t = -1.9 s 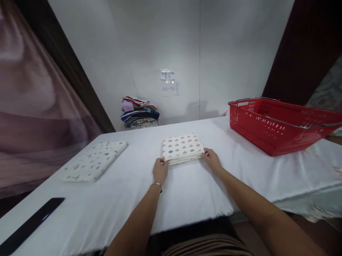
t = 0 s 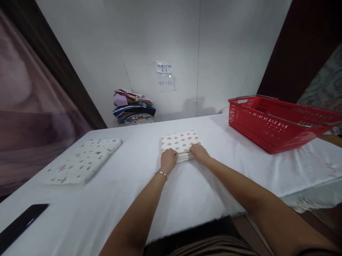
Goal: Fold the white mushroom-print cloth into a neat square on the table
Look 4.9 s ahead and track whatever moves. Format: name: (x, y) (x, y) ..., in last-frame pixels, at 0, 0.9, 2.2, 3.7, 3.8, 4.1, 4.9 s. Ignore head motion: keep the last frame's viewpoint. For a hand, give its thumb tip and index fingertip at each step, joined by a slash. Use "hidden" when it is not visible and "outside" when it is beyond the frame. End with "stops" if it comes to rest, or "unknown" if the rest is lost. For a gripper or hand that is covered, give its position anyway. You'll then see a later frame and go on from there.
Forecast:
left hand: (176, 154)/(178, 156) (177, 158)/(179, 159) (181, 157)/(181, 159) (181, 163)/(181, 165) (181, 163)/(181, 165) (182, 164)/(181, 166) (180, 162)/(180, 164)
right hand: (192, 151)/(191, 154) (193, 155)/(190, 155) (190, 156)/(188, 158) (168, 143)/(168, 139) (172, 142)/(172, 137) (182, 143)/(182, 137) (189, 143)/(188, 139)

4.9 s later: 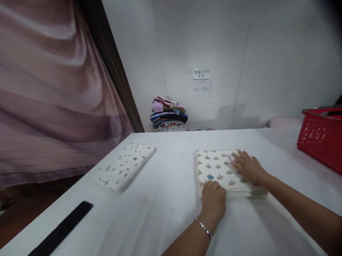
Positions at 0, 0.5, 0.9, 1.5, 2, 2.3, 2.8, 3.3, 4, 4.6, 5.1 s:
left hand: (223, 193)/(224, 197) (223, 191)/(224, 197) (224, 192)/(225, 197) (199, 170)/(199, 171) (206, 178)/(203, 176) (204, 175)/(198, 172) (204, 191)/(204, 187) (202, 191)/(203, 189) (208, 189)/(211, 189) (208, 190)/(211, 189) (214, 187)/(214, 185)
right hand: (234, 166)/(231, 159) (221, 178)/(219, 166) (216, 174)/(215, 163) unknown

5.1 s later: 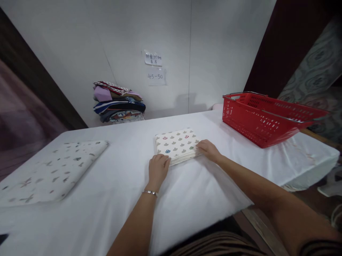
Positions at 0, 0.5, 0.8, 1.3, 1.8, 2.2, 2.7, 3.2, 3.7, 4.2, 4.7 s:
left hand: (169, 159)/(170, 158) (177, 156)/(177, 156) (177, 157)/(178, 158) (177, 158)/(178, 157) (176, 157)/(177, 158) (174, 158)/(178, 158) (179, 157)/(180, 158) (178, 156)/(180, 159) (179, 159)/(180, 159) (180, 160)/(181, 161) (186, 158)/(185, 150)
right hand: (197, 146)/(195, 145) (194, 150)/(192, 152) (195, 150)/(193, 152) (195, 151)/(193, 153) (196, 151)/(193, 153) (195, 151)/(193, 153) (197, 153)/(194, 153) (196, 153)/(194, 153) (197, 154)/(193, 154) (191, 157)/(184, 153) (190, 156)/(184, 154)

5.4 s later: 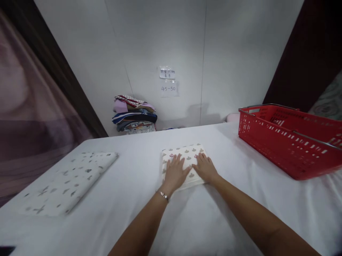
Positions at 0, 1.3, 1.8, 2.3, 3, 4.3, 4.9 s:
folded white mushroom-print cloth: (185, 164) (187, 166) (186, 166) (181, 163) (183, 169) stops
left hand: (189, 169)/(184, 161) (179, 165)/(173, 157) (169, 161)/(160, 161) (165, 162)/(154, 161) (166, 185)/(153, 179) (180, 184)/(180, 183) (180, 188)/(181, 188)
right hand: (193, 165)/(196, 156) (194, 152)/(196, 145) (202, 160)/(208, 151) (196, 157)/(203, 149) (204, 173)/(210, 163) (194, 179)/(191, 183) (192, 184)/(190, 184)

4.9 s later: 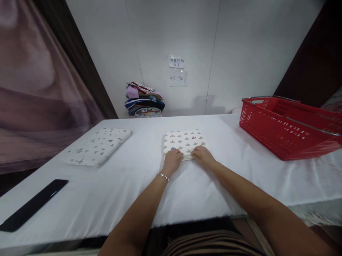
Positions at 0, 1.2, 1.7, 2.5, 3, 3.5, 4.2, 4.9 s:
left hand: (183, 156)/(183, 157) (189, 161)/(189, 150) (178, 146)/(175, 142) (176, 147)/(170, 142) (168, 146)/(162, 143) (175, 148)/(166, 144) (178, 159)/(180, 156) (177, 158)/(179, 156)
right hand: (193, 154)/(191, 155) (184, 148)/(182, 144) (181, 154)/(182, 147) (192, 144)/(195, 137) (198, 144)/(202, 137) (203, 140)/(207, 135) unknown

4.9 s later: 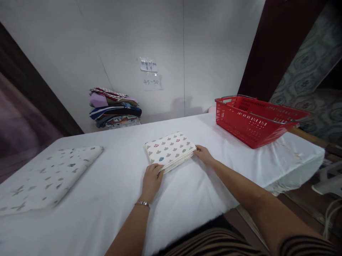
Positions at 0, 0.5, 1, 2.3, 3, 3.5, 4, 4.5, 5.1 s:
left hand: (162, 170)/(164, 166) (161, 171)/(164, 168) (161, 171)/(164, 169) (160, 175)/(157, 174) (158, 175)/(157, 173) (160, 173)/(161, 172) (159, 173)/(161, 175) (155, 169)/(158, 173) (154, 156)/(147, 154)
right hand: (194, 150)/(191, 148) (197, 151)/(196, 153) (190, 151)/(189, 142) (167, 163)/(165, 156) (167, 170)/(162, 167) (166, 172)/(161, 169) (183, 151)/(181, 147) (185, 142)/(185, 139) (186, 144)/(188, 139)

